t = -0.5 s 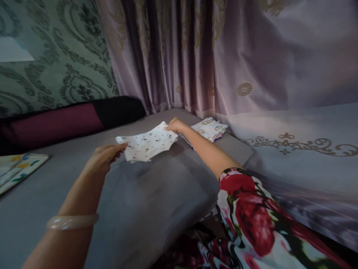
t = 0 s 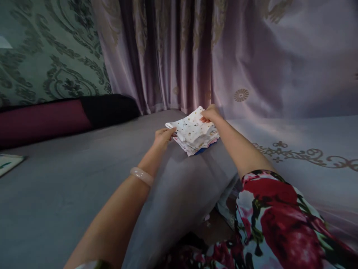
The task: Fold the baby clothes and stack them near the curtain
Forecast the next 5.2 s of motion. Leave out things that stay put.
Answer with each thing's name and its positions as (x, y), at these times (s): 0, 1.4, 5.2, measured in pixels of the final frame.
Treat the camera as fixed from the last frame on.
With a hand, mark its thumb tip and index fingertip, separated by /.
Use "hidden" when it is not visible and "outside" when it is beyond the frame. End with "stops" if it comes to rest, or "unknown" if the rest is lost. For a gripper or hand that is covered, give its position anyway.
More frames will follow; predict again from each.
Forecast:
white baby garment with small dotted print: (190, 126) (199, 134) hidden
left hand: (176, 128)/(175, 133) (190, 138)/(188, 141) outside
right hand: (199, 113)/(202, 116) (212, 125)/(213, 125) (104, 165)/(109, 157)

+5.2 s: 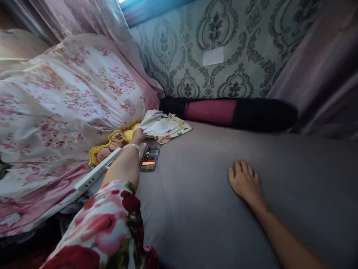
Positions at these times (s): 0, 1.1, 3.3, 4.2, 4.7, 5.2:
white long-sleeved baby shirt with bear: (151, 123) (208, 141) (252, 187) (240, 179) (243, 179) (251, 180)
left hand: (146, 136)/(145, 133) (218, 118)/(214, 125) (236, 175)/(229, 164) (211, 154)/(216, 152) (229, 152)/(222, 153) (224, 147)/(220, 149)

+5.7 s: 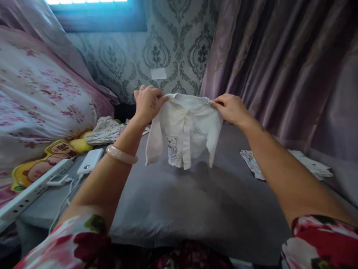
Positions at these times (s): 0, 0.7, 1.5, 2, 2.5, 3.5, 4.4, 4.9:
white long-sleeved baby shirt with bear: (186, 131) (185, 126) (191, 126) (191, 135) (189, 120) (188, 118) (187, 169) (186, 168)
left hand: (167, 99)/(165, 99) (165, 98)/(162, 98) (179, 111)/(176, 113) (178, 105)/(175, 108) (172, 101)/(171, 103) (163, 91)/(165, 96) (175, 143)/(175, 144) (177, 141)/(176, 141)
right hand: (209, 102)/(210, 105) (207, 106)/(210, 109) (212, 110)/(212, 114) (211, 108)/(211, 110) (208, 100)/(209, 104) (206, 93)/(206, 99) (194, 142)/(193, 145) (192, 141)/(192, 142)

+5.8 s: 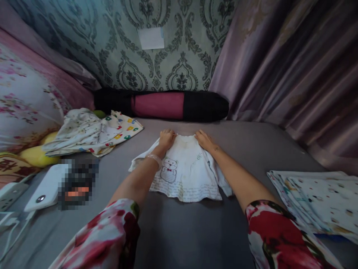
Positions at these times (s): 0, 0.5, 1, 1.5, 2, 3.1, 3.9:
left hand: (176, 135)/(175, 135) (185, 141)/(186, 136) (196, 158)/(197, 154) (190, 177)/(191, 169) (189, 179)/(188, 168) stops
right hand: (196, 136)/(195, 137) (214, 135)/(209, 141) (224, 171)/(223, 169) (246, 158)/(243, 154) (249, 158)/(247, 156) (206, 147)/(210, 141) (231, 167)/(223, 162)

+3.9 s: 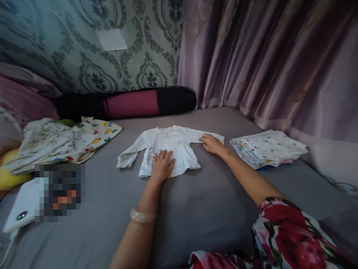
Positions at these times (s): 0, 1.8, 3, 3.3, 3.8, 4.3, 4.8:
right hand: (204, 143)/(198, 141) (150, 137)/(152, 131) (146, 137)/(145, 133) (145, 139)/(146, 133) (126, 148)/(125, 142) (139, 140)/(141, 135) (148, 136)/(152, 129)

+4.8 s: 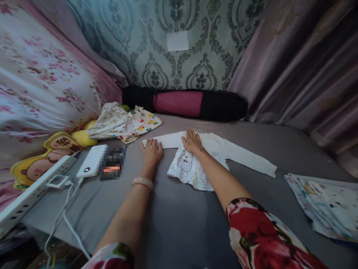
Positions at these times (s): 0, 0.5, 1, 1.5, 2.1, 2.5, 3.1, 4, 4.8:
left hand: (160, 143)/(158, 141) (161, 144)/(157, 140) (159, 143)/(158, 142) (166, 158)/(165, 159) (171, 168)/(172, 164) (165, 171)/(169, 163) (164, 177)/(170, 168) (191, 173)/(186, 179) (190, 181)/(188, 179)
right hand: (183, 137)/(187, 131) (209, 141)/(212, 135) (228, 142)/(226, 138) (231, 190)/(228, 173) (227, 183)/(228, 174) (240, 190)/(235, 181) (240, 196)/(236, 193) (203, 188)/(204, 185) (208, 178)/(208, 178)

